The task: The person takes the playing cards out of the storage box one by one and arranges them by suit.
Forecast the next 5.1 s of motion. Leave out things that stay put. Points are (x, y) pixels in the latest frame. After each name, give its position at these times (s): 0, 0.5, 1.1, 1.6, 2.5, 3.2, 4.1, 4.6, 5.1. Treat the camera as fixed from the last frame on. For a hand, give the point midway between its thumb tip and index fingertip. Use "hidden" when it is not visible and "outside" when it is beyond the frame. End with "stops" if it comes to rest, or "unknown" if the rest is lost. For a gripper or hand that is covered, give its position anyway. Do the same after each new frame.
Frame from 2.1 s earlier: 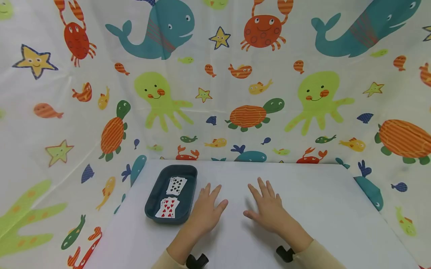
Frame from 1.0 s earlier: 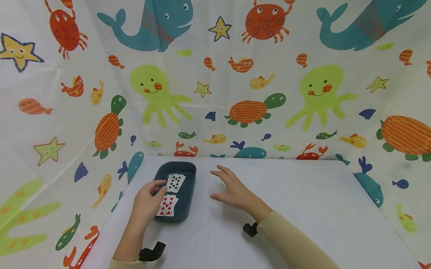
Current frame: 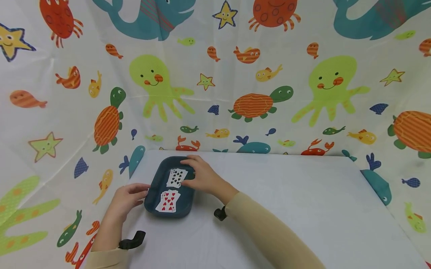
ten of spades playing card: (176, 178) (176, 178) (176, 178) (172, 179) (172, 179) (172, 177) (178, 170) (200, 168) (213, 176)
right hand: (176, 173) (167, 175) (165, 175) (166, 179) (169, 180) (168, 177) (172, 170) (195, 168) (208, 176)

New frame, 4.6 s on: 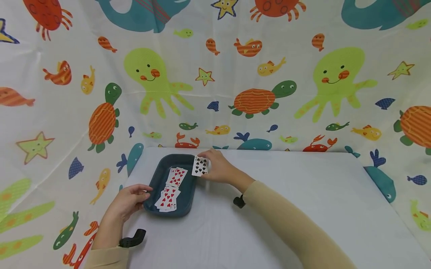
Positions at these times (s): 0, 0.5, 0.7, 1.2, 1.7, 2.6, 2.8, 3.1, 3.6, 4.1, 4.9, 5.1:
ten of spades playing card: (200, 167) (213, 174) (216, 178) stops
right hand: (194, 166) (208, 175) (212, 178) (213, 181) (208, 180) (177, 168) (169, 170) (166, 173) (166, 175) (169, 179) stops

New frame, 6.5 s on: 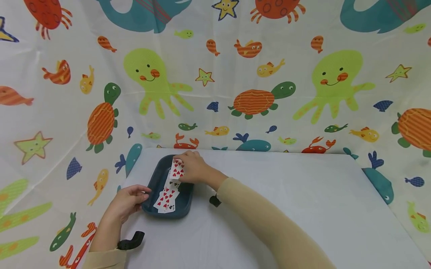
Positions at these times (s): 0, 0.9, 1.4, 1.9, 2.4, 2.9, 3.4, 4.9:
red hearts playing card: (177, 170) (214, 173) (231, 180) (235, 182) stops
right hand: (171, 169) (208, 174) (226, 182) (231, 183) (225, 179) (209, 176) (185, 170) (166, 180)

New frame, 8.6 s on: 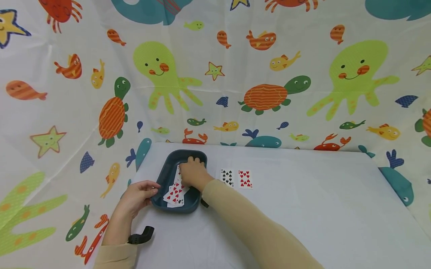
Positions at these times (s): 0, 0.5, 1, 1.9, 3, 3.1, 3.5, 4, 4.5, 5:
five of clubs playing card: (180, 174) (180, 174) (179, 175) (180, 175) (179, 175) (179, 175) (180, 176) (188, 175) (220, 175) (248, 181)
right hand: (178, 176) (178, 176) (177, 175) (179, 177) (177, 177) (177, 176) (173, 175) (179, 175) (210, 175) (238, 182)

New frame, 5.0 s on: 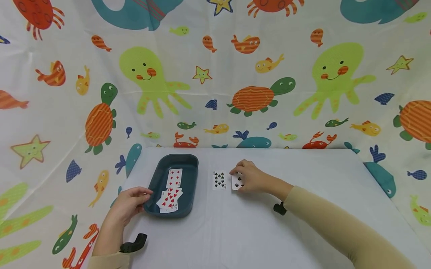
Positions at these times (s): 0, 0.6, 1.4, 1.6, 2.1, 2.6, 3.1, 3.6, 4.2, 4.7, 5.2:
five of clubs playing card: (238, 182) (253, 181) stops
right hand: (230, 183) (245, 184) (235, 177) (223, 177) (184, 175) (169, 175) (163, 179) (166, 180) (167, 181) (166, 180) (165, 176)

